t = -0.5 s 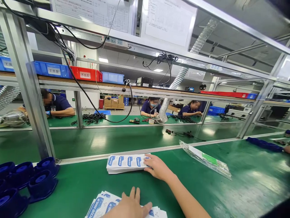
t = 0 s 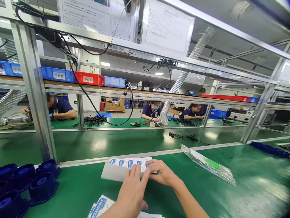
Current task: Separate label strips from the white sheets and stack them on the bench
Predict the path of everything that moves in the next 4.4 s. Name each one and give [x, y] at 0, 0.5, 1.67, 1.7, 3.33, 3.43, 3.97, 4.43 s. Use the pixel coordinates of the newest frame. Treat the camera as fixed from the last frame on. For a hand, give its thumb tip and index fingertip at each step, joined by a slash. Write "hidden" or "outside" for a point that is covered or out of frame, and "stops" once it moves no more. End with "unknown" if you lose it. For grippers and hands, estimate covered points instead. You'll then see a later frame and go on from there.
blue and white label strip: [126, 173] [130, 214] hidden hidden hidden hidden hidden hidden
blue and white label strip: hidden hidden hidden hidden [129, 165] [129, 167] [129, 187] [129, 214]
left hand: [144, 205]/[147, 179] outside outside/[151, 204] outside/[151, 197] outside/[155, 212] outside/[155, 215] unknown
right hand: [147, 177]/[147, 179] [146, 175]/[144, 171] [145, 173]/[145, 174] [145, 174]/[144, 175] [146, 174]/[144, 174] [146, 174]/[146, 176] [146, 175]/[143, 172] [146, 172]/[143, 175]

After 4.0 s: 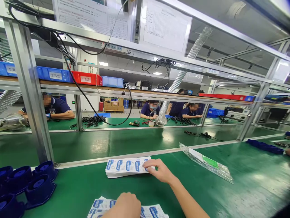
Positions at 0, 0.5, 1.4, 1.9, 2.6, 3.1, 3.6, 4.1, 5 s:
blue and white label strip: [129, 187] [129, 214] hidden hidden hidden hidden hidden hidden hidden
blue and white label strip: [128, 165] [128, 163] [115, 213] hidden hidden hidden hidden hidden hidden
blue and white label strip: hidden hidden hidden [129, 165] [124, 203] [130, 214] hidden hidden hidden
blue and white label strip: hidden hidden hidden hidden [129, 165] [129, 165] [131, 181] [130, 208] hidden
blue and white label strip: hidden hidden hidden hidden hidden hidden [129, 164] [128, 165] [124, 212]
right hand: [146, 175]/[143, 172] [145, 172]/[142, 175] [144, 173]/[144, 178] [144, 173]/[142, 167] [147, 169]/[142, 166] [147, 170]/[143, 172] [147, 168]/[146, 175] [147, 170]/[144, 173] [145, 172]/[143, 173]

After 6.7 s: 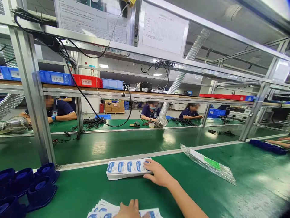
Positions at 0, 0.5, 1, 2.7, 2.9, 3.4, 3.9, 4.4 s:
blue and white label strip: hidden hidden hidden [129, 166] [129, 166] [128, 198] [124, 214] hidden
left hand: outside/[145, 208] [146, 216]/[148, 178] unknown
right hand: [145, 176]/[143, 169] [144, 177]/[145, 180] [145, 176]/[144, 173] [146, 175]/[145, 174] [146, 171]/[145, 175] [146, 170]/[143, 169] [146, 171]/[145, 174] [146, 173]/[143, 166]

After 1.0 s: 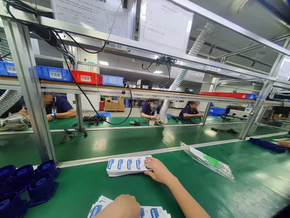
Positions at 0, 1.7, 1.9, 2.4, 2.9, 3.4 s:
blue and white label strip: hidden [129, 163] [129, 163] [128, 194] [124, 210] hidden
right hand: [145, 173]/[144, 170] [146, 172]/[145, 171] [146, 169]/[145, 173] [146, 167]/[143, 167] [146, 168]/[145, 171] [146, 170]/[143, 164]

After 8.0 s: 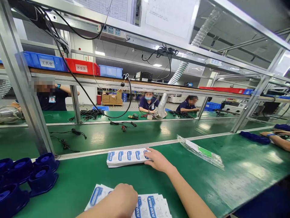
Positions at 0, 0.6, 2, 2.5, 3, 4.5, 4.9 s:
blue and white label strip: [124, 187] [127, 211] hidden hidden hidden hidden hidden
blue and white label strip: [128, 156] [121, 170] hidden hidden hidden hidden hidden
blue and white label strip: hidden hidden [129, 156] [127, 171] [121, 208] hidden hidden
right hand: [146, 163]/[143, 158] [144, 164]/[142, 163] [145, 162]/[143, 161] [146, 160]/[142, 163] [146, 159]/[143, 162] [145, 163]/[142, 155] [144, 166]/[143, 168]

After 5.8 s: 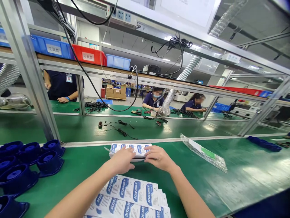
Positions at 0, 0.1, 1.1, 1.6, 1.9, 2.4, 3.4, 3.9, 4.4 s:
blue and white label strip: [128, 155] [127, 159] [125, 188] [125, 188] [125, 188] hidden hidden hidden hidden
blue and white label strip: hidden [131, 148] [132, 150] [126, 155] [128, 172] [128, 190] hidden hidden hidden
blue and white label strip: hidden hidden hidden hidden [131, 149] [131, 149] [129, 166] [129, 189] hidden
blue and white label strip: hidden hidden hidden hidden hidden hidden [130, 149] [128, 150] [129, 182]
left hand: [133, 166]/[135, 158] [132, 168]/[133, 166] [126, 156]/[128, 149] [131, 167]/[133, 156] [128, 178]/[128, 180] [129, 216]/[144, 180] [131, 173]/[131, 175] [137, 182]/[142, 161] [135, 214]/[143, 181]
right hand: [146, 160]/[146, 162] [146, 161]/[146, 163] [149, 157]/[146, 153] [146, 157]/[145, 160] [148, 155]/[145, 151] [148, 155]/[147, 156] [147, 164]/[144, 162] [146, 155]/[144, 157] [146, 157]/[144, 149]

